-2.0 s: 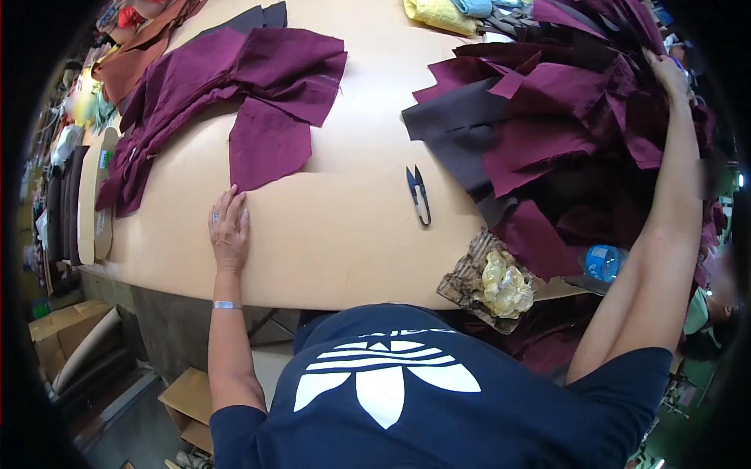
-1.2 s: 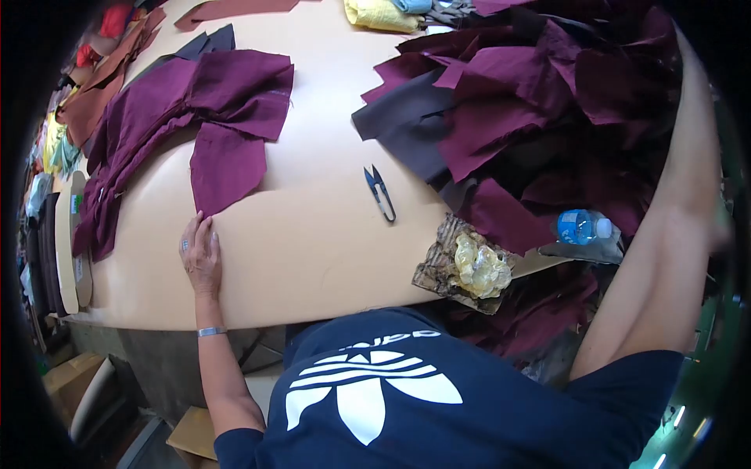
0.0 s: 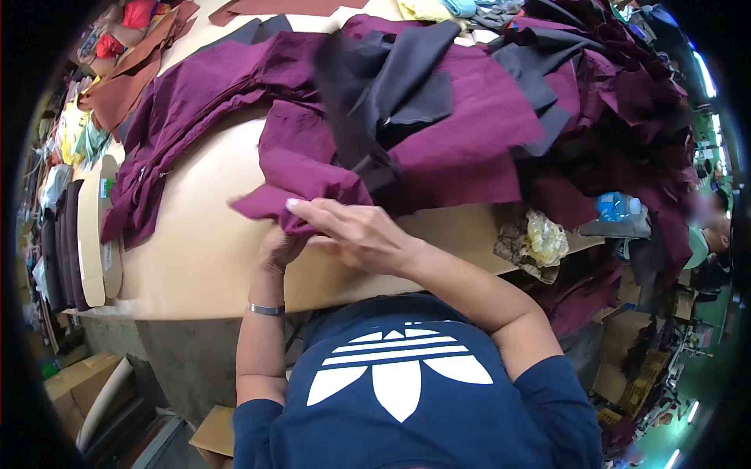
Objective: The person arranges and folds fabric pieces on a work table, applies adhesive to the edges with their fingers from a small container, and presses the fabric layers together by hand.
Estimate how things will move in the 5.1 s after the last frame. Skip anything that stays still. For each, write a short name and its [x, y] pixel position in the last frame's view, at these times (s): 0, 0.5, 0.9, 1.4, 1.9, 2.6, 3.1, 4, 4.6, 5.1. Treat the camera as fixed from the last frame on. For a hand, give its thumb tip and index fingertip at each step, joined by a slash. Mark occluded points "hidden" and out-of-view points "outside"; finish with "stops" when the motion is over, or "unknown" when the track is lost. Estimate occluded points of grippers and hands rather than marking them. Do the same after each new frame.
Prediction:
maroon fabric piece with dark gray lining and a narrow strip: [393, 129] [332, 162] [281, 164] [245, 205] [248, 225] [265, 232] [271, 222] [270, 230] [265, 215] [287, 227]
crumpled maroon and dark gray fabric piece: [534, 88] [534, 88] [534, 88] [454, 148] [467, 107] [617, 63] [603, 82] stops
left hand: [293, 209]/[308, 194] [277, 234]/[271, 214] [216, 236]/[199, 212] [146, 278]/[144, 257] [173, 282]/[167, 272] [184, 295]/[185, 286] [178, 288]/[180, 279] [154, 266]/[144, 237] [156, 240]/[151, 230] [221, 194]/[213, 178]
right hand: [318, 240]/[297, 201] [390, 202]/[379, 136] [419, 139]/[391, 93] [407, 172]/[382, 124] [525, 31]/outside [636, 98]/[638, 95] [458, 96]/[458, 47] [376, 149]/[365, 115] [388, 136]/[388, 137] [421, 148]/[413, 140]

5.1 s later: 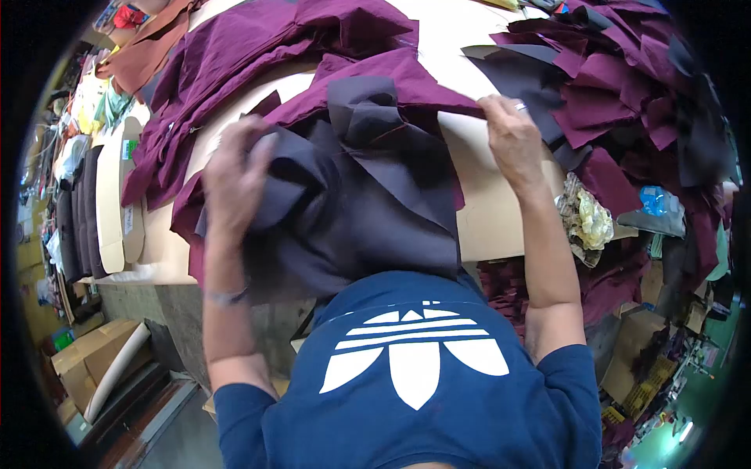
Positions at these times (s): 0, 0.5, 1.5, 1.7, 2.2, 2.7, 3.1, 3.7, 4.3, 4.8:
maroon fabric piece with dark gray lining and a narrow strip: [346, 182] [346, 178] [244, 171] [289, 178] [300, 168] stops
cardboard piece with a lump of dried glue: [584, 223] [584, 223] [584, 223] [584, 223] [584, 223] [589, 220] [612, 192] [510, 112] stops
left hand: [271, 142]/[261, 124] [393, 212]/[396, 205] [292, 208]/[314, 180] [325, 210]/[345, 182] [396, 205]/[414, 179] [397, 199]/[411, 177] unknown
right hand: [489, 113]/[481, 104] [526, 106]/[516, 96] [477, 172]/[466, 158] [489, 196]/[481, 175] [527, 191]/[525, 168] [593, 228]/[632, 217] [617, 208]/[651, 185] [518, 132]/[543, 105] [524, 181]/[462, 160] [445, 199]/[442, 152]

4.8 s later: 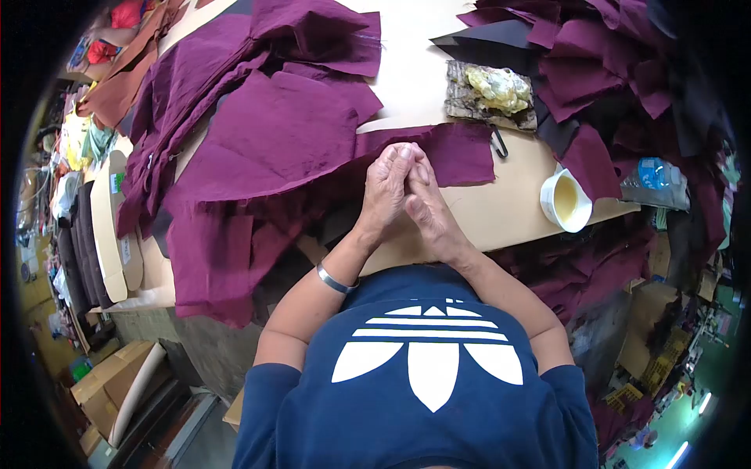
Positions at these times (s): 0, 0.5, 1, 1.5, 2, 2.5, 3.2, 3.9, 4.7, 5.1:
maroon fabric piece with dark gray lining and a narrow strip: [276, 182] [276, 182] [276, 182] [276, 182] [276, 182] [276, 182] [276, 182] [276, 182] [287, 174] [289, 172]
left hand: [406, 144]/[422, 157] [391, 146]/[415, 161] [386, 143]/[412, 155] [381, 139]/[398, 153] [372, 151]/[385, 158] [342, 292]/[336, 297] [328, 309]/[326, 308] [370, 263]/[377, 257] [417, 186]/[433, 172] [410, 186]/[432, 173]
right hand: [410, 201]/[409, 148] [389, 222]/[399, 154] [411, 215]/[397, 154] [449, 192]/[392, 155] [446, 181]/[391, 166] [428, 182]/[418, 173] [542, 210]/[556, 198] [561, 232]/[581, 210] [497, 200]/[486, 170] [491, 189]/[487, 160]

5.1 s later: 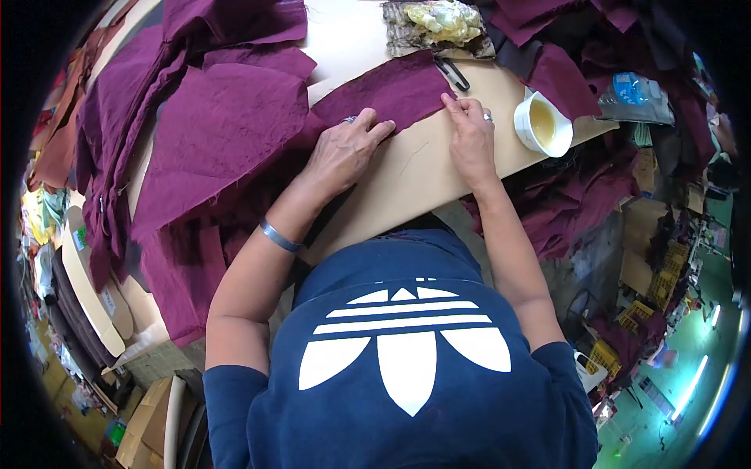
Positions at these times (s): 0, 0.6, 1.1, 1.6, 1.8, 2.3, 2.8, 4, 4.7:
maroon fabric piece with dark gray lining and a narrow strip: [241, 164] [238, 167] [233, 168] [226, 164] [224, 162] [233, 170] [239, 170] [233, 175] [231, 169]
left hand: [368, 141]/[389, 122] [370, 145]/[387, 124] [372, 143]/[387, 123] [375, 141]/[389, 123] [375, 140]/[388, 124] [375, 139]/[387, 123] [375, 140]/[387, 121] [338, 181]/[349, 165] [339, 187]/[336, 175]
right hand: [459, 126]/[448, 96] [465, 114]/[455, 92] [476, 115]/[462, 92] [534, 160]/[543, 131] [541, 159]/[555, 132] [466, 148]/[445, 124] [435, 136]/[427, 111] [425, 136]/[406, 112] [537, 160]/[545, 130]

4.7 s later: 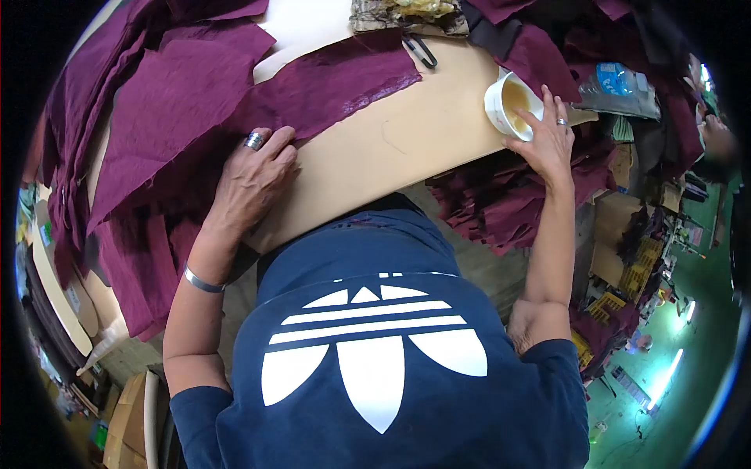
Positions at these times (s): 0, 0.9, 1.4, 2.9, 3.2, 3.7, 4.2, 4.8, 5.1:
maroon fabric piece with dark gray lining and a narrow strip: [188, 152] [187, 160] [185, 165] [186, 180] [184, 179] [186, 168] [179, 175] [153, 237] [159, 238]
left hand: [289, 168]/[286, 156] [277, 165]/[291, 148] [272, 164]/[279, 154] [267, 173]/[269, 158] [269, 172]/[270, 151] [271, 171]/[269, 161] [272, 172]/[271, 157] [285, 184]/[278, 159] [286, 191]/[268, 160]
right hand: [509, 144]/[519, 113] [370, 141]/[343, 110] [372, 123]/[358, 91] [307, 163]/[278, 143] [305, 162]/[282, 147] [308, 160]/[282, 146] [414, 105]/[386, 88] [110, 223]/[76, 183] [133, 240]/[100, 240]

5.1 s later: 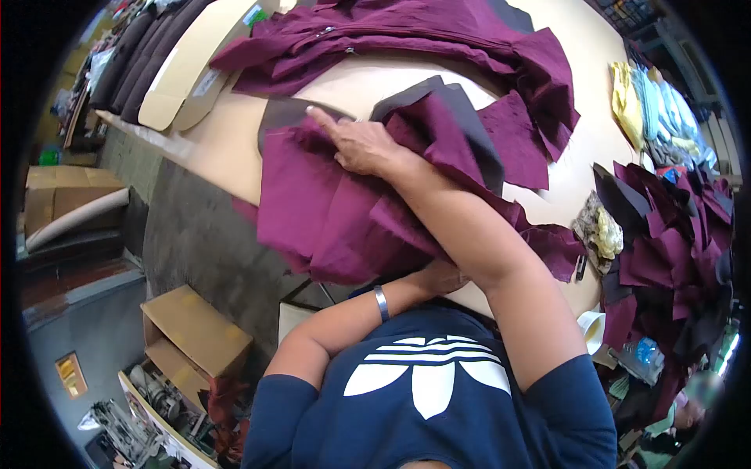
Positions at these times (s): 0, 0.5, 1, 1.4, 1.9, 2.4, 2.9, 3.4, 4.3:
maroon fabric piece with dark gray lining and a narrow strip: [375, 188] [533, 151] [483, 158] [461, 139] [475, 169] [505, 190] [467, 163] [469, 214] [478, 223]
left hand: [480, 274]/[492, 250] [418, 108]/[436, 100] [471, 72]/[467, 59] [519, 217]/[530, 212] [546, 201]/[552, 190] [522, 202]/[526, 177] [495, 207]/[526, 213] [495, 265]/[517, 259] [509, 274]/[533, 271]
right hand: [343, 152]/[318, 107] [663, 144]/[698, 139] [543, 250]/[567, 219] [581, 176]/[614, 152] [558, 145]/[553, 106] [618, 211]/[623, 180] [582, 236]/[584, 214] [568, 304]/[582, 286] [578, 358]/[597, 353]

